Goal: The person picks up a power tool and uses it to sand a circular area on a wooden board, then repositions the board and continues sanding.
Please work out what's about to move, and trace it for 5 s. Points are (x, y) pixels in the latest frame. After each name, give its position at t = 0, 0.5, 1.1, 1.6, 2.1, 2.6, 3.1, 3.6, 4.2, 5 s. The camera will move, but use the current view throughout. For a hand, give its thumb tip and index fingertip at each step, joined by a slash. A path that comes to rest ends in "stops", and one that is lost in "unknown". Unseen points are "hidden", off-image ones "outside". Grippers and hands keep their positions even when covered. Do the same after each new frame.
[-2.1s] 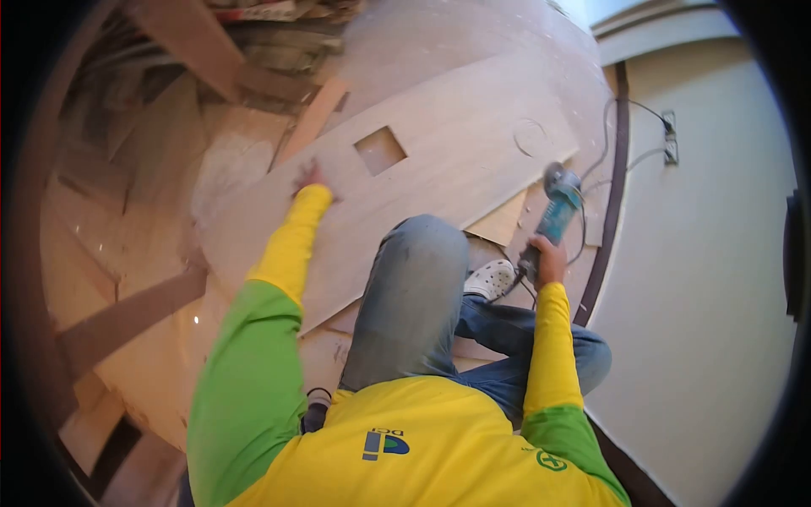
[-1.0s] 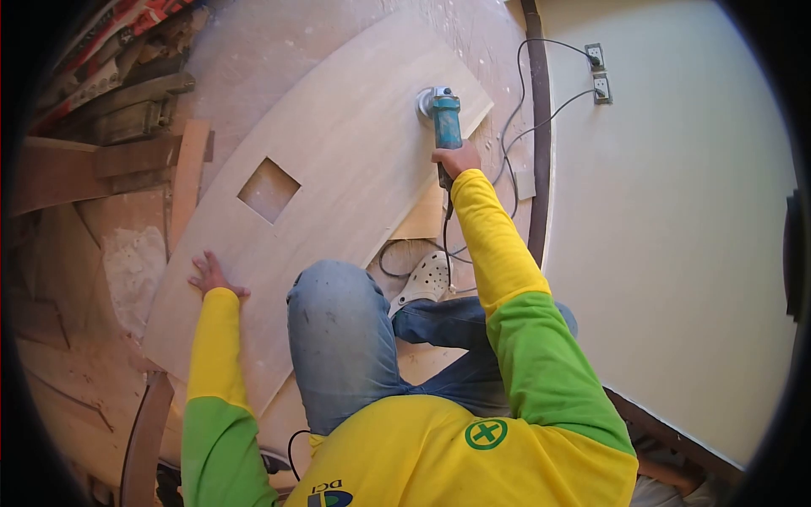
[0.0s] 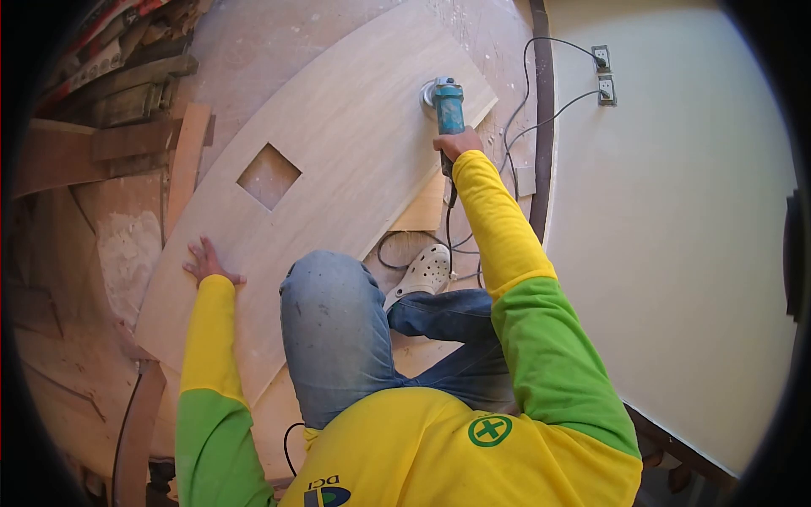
teal corded angle grinder: (450, 117) (448, 117) (447, 116) (447, 119) (447, 123) (461, 130) (454, 127) (449, 130) (462, 124) (456, 116)
right hand: (439, 140)/(456, 134) (436, 140)/(455, 134) (434, 139)/(453, 133) (440, 144)/(460, 134) (444, 150)/(462, 138) (460, 156)/(473, 141) (458, 153)/(470, 133) (457, 158)/(469, 140) (457, 153)/(470, 142) (443, 135)/(454, 136)

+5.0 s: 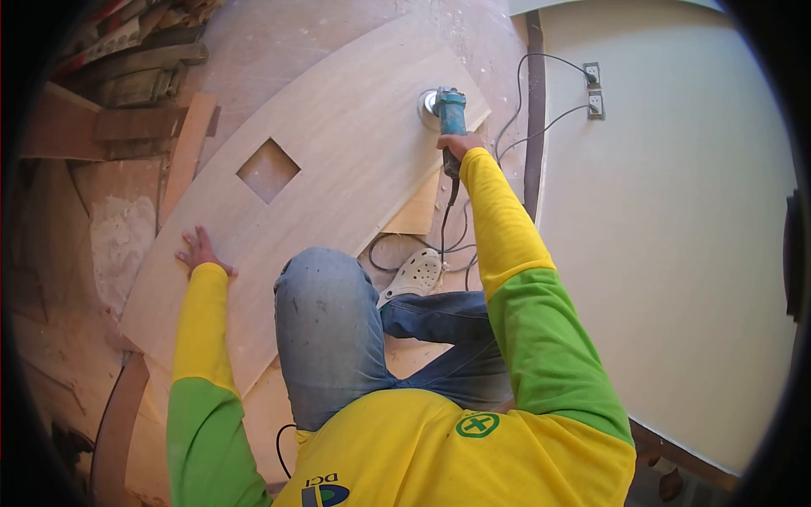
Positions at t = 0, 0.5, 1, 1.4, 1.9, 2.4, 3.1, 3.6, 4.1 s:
right hand: (439, 140)/(449, 142) (437, 136)/(447, 140) (435, 135)/(445, 138) (432, 135)/(443, 138) (430, 136)/(441, 139) (429, 138)/(442, 139) (436, 150)/(454, 142) (451, 155)/(465, 144) unknown

